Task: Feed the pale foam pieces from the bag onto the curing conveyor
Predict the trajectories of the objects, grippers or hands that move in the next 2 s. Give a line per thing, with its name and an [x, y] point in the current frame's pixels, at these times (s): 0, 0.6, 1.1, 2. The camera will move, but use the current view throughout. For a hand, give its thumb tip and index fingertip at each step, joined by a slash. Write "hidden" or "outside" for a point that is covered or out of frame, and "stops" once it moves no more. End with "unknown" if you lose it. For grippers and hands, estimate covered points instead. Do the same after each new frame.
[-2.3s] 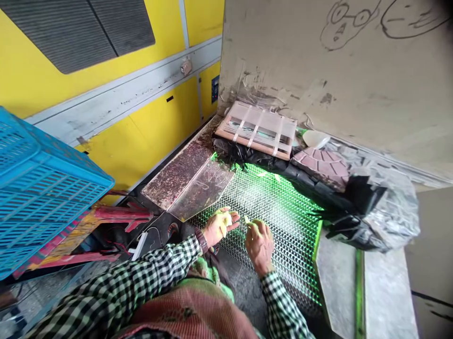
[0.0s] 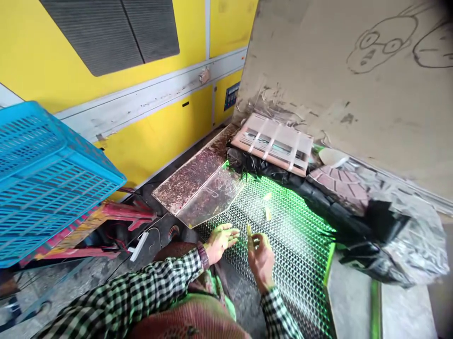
bunch of pale yellow foam pieces: [225, 233] [242, 240] [244, 241] [226, 236]
left hand: [235, 232]/[231, 225] [254, 240]/[250, 238] [251, 242]/[251, 243] [236, 231]/[235, 229]
right hand: [250, 236]/[250, 240] [250, 246]/[251, 250] [266, 246]/[265, 251] [262, 239]/[260, 241]

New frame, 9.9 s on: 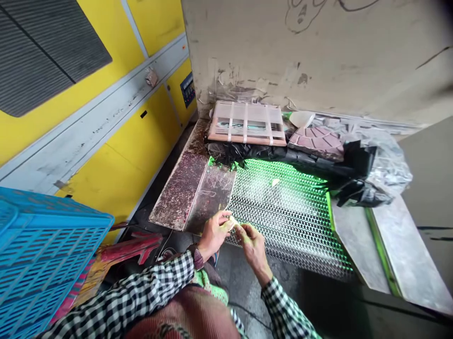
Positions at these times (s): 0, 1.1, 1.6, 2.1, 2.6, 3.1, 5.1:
left hand: [235, 222]/[233, 215] [198, 231]/[201, 229] outside outside outside outside outside
right hand: [240, 225]/[238, 232] [271, 220]/[268, 216] unknown

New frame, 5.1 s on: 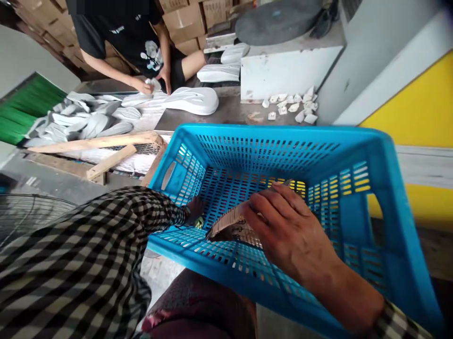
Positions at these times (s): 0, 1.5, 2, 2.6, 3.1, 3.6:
bunch of pale yellow foam pieces: [199, 222] hidden hidden [228, 185] [226, 190] [220, 181]
brown printed cardboard sheet: [244, 226] [244, 227] [245, 225] [251, 226] [240, 237] [240, 237]
right hand: [257, 220]/[242, 209] [262, 219]/[245, 206] [261, 209]/[245, 199] [259, 199]/[246, 188] [232, 193]/[226, 184] [226, 186]/[224, 182]

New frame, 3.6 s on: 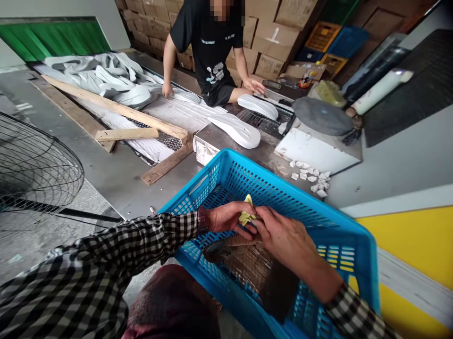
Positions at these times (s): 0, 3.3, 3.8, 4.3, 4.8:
bunch of pale yellow foam pieces: [247, 213] hidden hidden [256, 299] hidden

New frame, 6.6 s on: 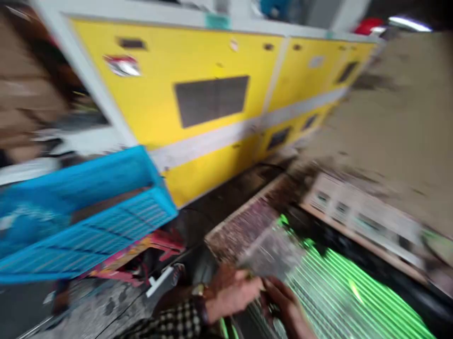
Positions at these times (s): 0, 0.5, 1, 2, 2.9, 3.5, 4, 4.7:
bunch of pale yellow foam pieces: hidden [273, 316] [287, 320] [293, 304] [301, 330] outside [296, 335] [291, 331]
small pale foam piece: hidden [336, 321] [357, 299] hidden hidden hidden hidden hidden
small pale foam piece: hidden hidden [328, 328] [366, 300] hidden hidden hidden hidden
left hand: [257, 289]/[259, 294] [288, 317]/[277, 319] [302, 323]/[288, 324] [309, 315]/[301, 313] [306, 319]/[308, 318] [309, 328]/[311, 323] [307, 327]/[306, 318] [302, 321]/[298, 314]
right hand: [260, 277]/[258, 279] [339, 330]/[335, 328] [337, 330]/[331, 337] [322, 338]/outside [313, 336]/[306, 338] outside [328, 338]/outside outside

